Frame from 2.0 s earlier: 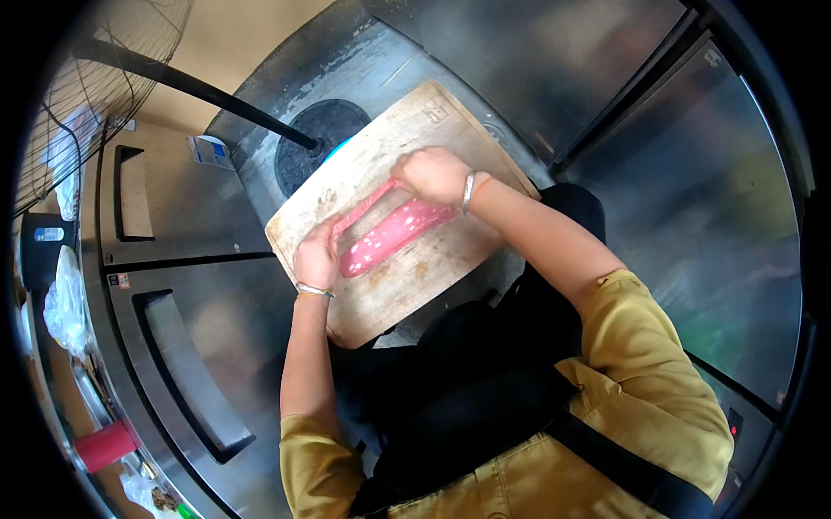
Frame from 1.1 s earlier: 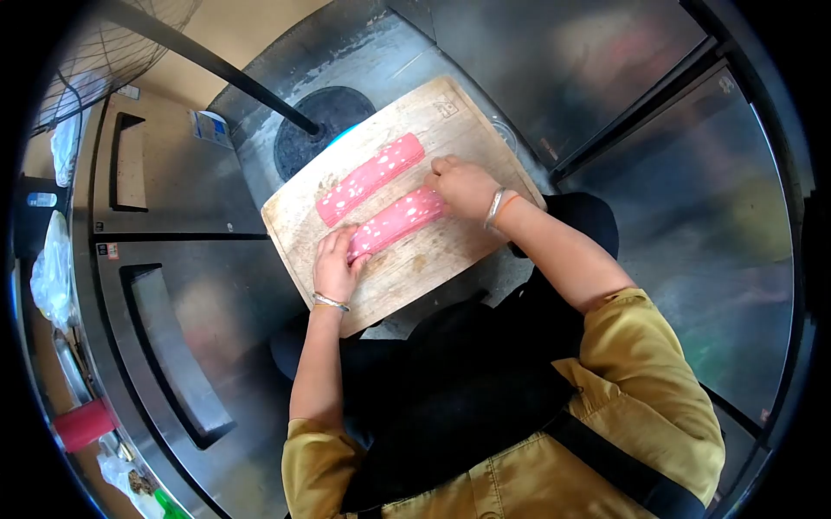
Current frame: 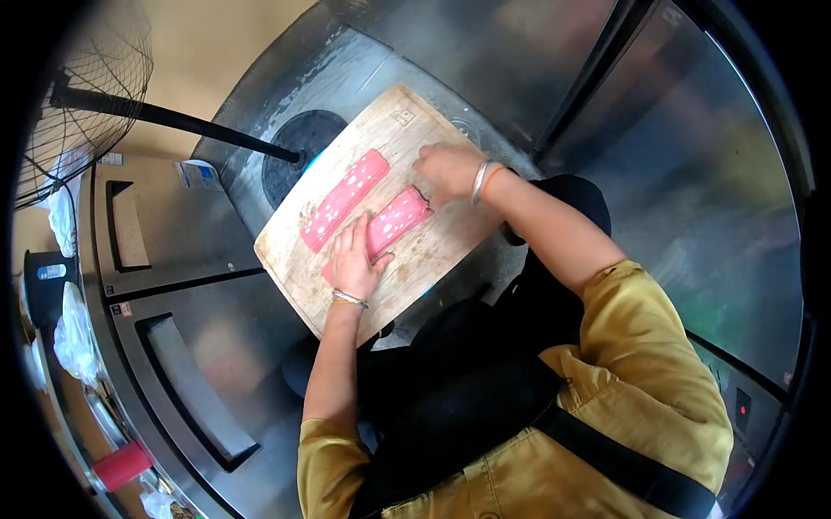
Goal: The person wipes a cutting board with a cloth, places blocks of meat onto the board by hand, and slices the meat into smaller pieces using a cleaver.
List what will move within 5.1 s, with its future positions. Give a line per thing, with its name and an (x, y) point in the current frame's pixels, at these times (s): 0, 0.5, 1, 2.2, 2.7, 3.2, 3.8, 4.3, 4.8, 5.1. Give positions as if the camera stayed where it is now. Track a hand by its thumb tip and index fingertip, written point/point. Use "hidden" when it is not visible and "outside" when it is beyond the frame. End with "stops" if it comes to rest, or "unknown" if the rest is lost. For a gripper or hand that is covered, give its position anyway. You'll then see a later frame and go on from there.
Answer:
pink speckled meat block: (386, 227) (388, 227) (370, 242) (372, 236) (372, 236) (372, 236) (372, 236) (372, 241) (376, 238) (386, 227)
cleaver with wooden handle: hidden hidden hidden hidden hidden hidden (341, 302) (375, 270) (370, 273) (349, 287)
left hand: (385, 252)/(370, 217) (392, 247)/(377, 213) (332, 277)/(326, 260) unknown
right hand: (437, 198)/(425, 175) (419, 203)/(412, 196) (415, 210)/(407, 206) unknown

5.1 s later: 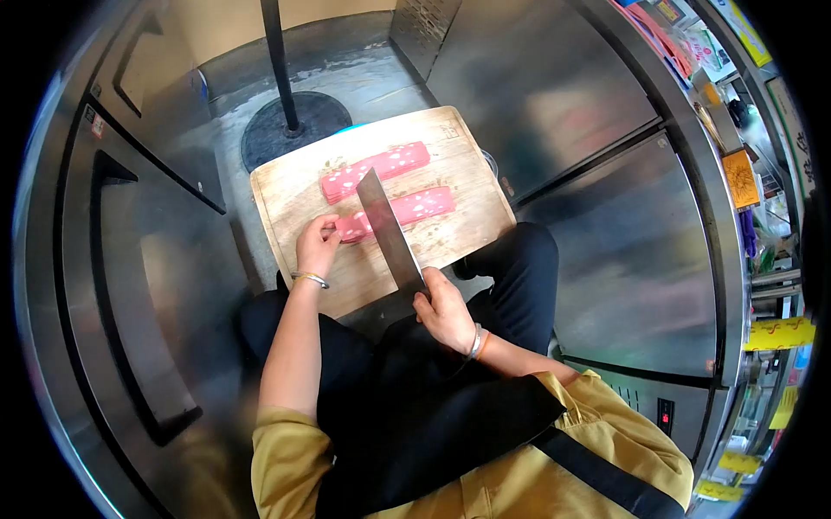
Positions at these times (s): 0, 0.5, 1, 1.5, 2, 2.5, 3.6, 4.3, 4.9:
cleaver with wooden handle: (391, 235) (389, 237) (387, 234) (385, 237) (381, 234) (382, 234) (381, 238) (413, 225) (415, 223)
left hand: (338, 233)/(335, 218) (340, 235)/(336, 218) (342, 236)/(337, 219) (340, 236)/(335, 217) (337, 226)/(332, 211) (349, 232)/(345, 215) (353, 243)/(347, 216) (376, 238)/(370, 210) (381, 234)/(372, 204)
right hand: (421, 292)/(423, 284) (417, 293)/(420, 283) (416, 291)/(416, 280) (415, 295)/(416, 283) (412, 300)/(410, 266) (411, 299)/(410, 259) (406, 296)/(410, 269) (438, 287)/(443, 263) (444, 288)/(444, 266)

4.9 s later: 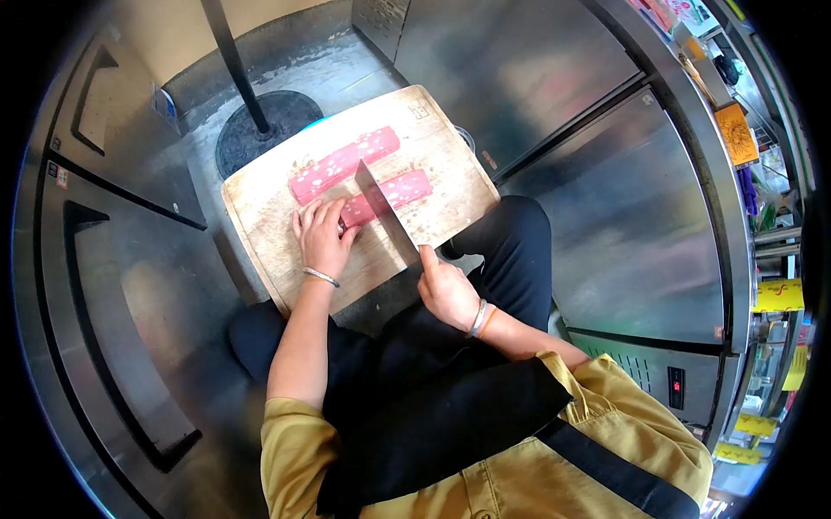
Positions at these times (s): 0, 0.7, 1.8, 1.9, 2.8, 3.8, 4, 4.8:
left hand: (356, 229)/(343, 200) (355, 227)/(343, 201) (350, 229)/(340, 201) (350, 230)/(340, 201) (325, 225)/(316, 198) (352, 229)/(343, 200) (350, 229)/(341, 201) (356, 232)/(350, 202)

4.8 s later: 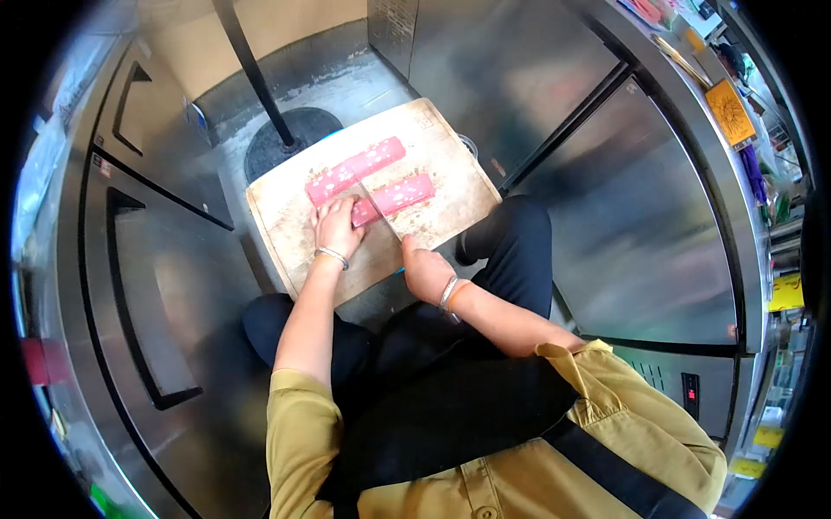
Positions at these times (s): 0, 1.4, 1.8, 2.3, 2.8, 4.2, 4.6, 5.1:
pink speckled meat block: (378, 204) (375, 206) (370, 207) (368, 207) (368, 207) (368, 207) (361, 212) (372, 209)
cleaver with wooden handle: (383, 217) (418, 203) (419, 204) (417, 203) (418, 200) (421, 222) (400, 195) (400, 200)
left hand: (363, 229)/(357, 202) (389, 218)/(380, 188) (385, 220)/(377, 192) (399, 245)/(401, 213) (401, 248)/(401, 226) (442, 182)/(426, 156) (446, 191)/(421, 173) (449, 194)/(426, 176)
right hand: (412, 263)/(411, 247) (444, 257)/(446, 245) (444, 256)/(445, 246) (444, 257)/(443, 243) (446, 254)/(446, 241) (438, 260)/(439, 248) (435, 271)/(435, 265) (429, 271)/(432, 273)

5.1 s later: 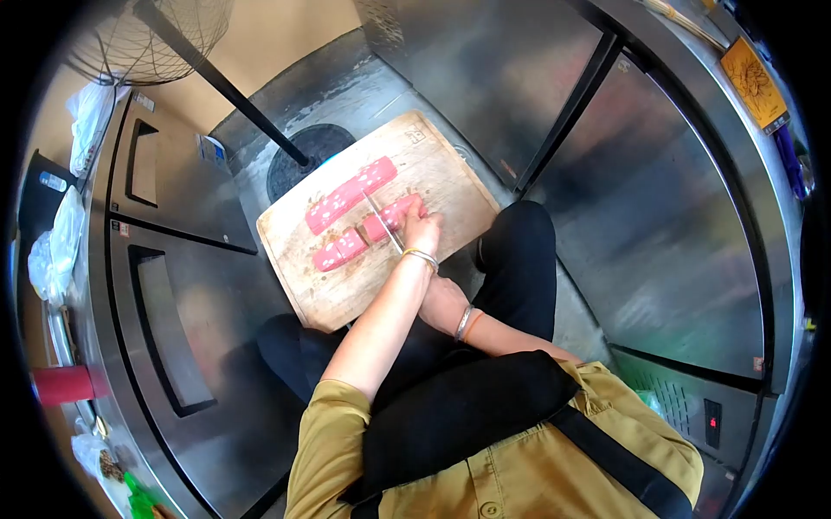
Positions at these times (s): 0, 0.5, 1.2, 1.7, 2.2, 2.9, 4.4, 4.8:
left hand: (437, 214)/(415, 196) (428, 252)/(428, 229) (377, 287)/(379, 277) (377, 287)/(379, 276) (341, 265)/(321, 242) (356, 259)/(342, 231) unknown
right hand: (418, 295)/(423, 296) (418, 297)/(420, 287) (428, 277)/(430, 268) (428, 280)/(428, 269) (429, 281)/(430, 268) (430, 274)/(430, 266) (430, 281)/(427, 268) (431, 282)/(428, 267)

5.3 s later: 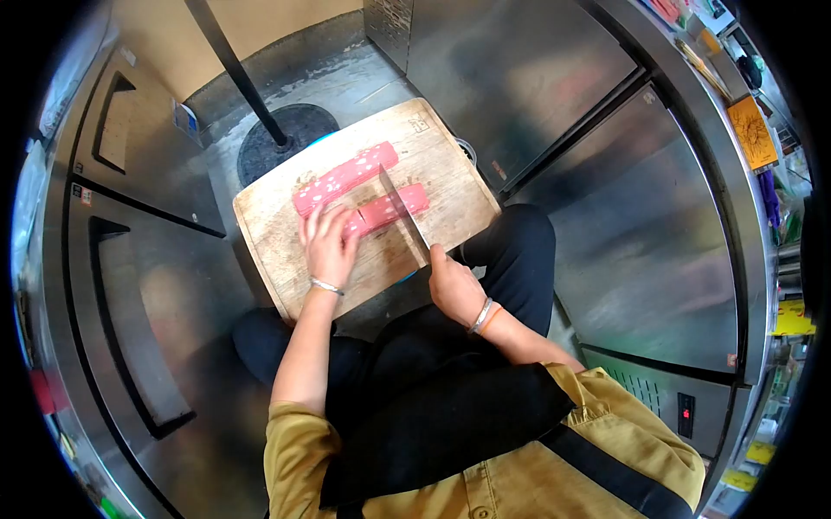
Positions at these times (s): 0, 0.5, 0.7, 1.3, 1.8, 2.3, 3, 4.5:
pink speckled meat block: (373, 214) (386, 212) (388, 212) (384, 208) (388, 205) (374, 219) stops
cleaver with wooden handle: (404, 214) (401, 209) (402, 216) (408, 222) (416, 224) (447, 259) (435, 140) (396, 160)
left hand: (352, 229)/(346, 213) (381, 220)/(382, 203) (381, 221)/(383, 202) (383, 224)/(380, 200) (383, 225)/(383, 197) (364, 251)/(356, 216) (336, 253)/(323, 224) (334, 258)/(332, 249)
right hand: (438, 272)/(438, 261) (434, 271)/(433, 258) (434, 271)/(432, 257) (443, 279)/(442, 265) (454, 279)/(452, 265) (488, 297)/(485, 286) (448, 171)/(440, 157) (420, 203)/(411, 180)

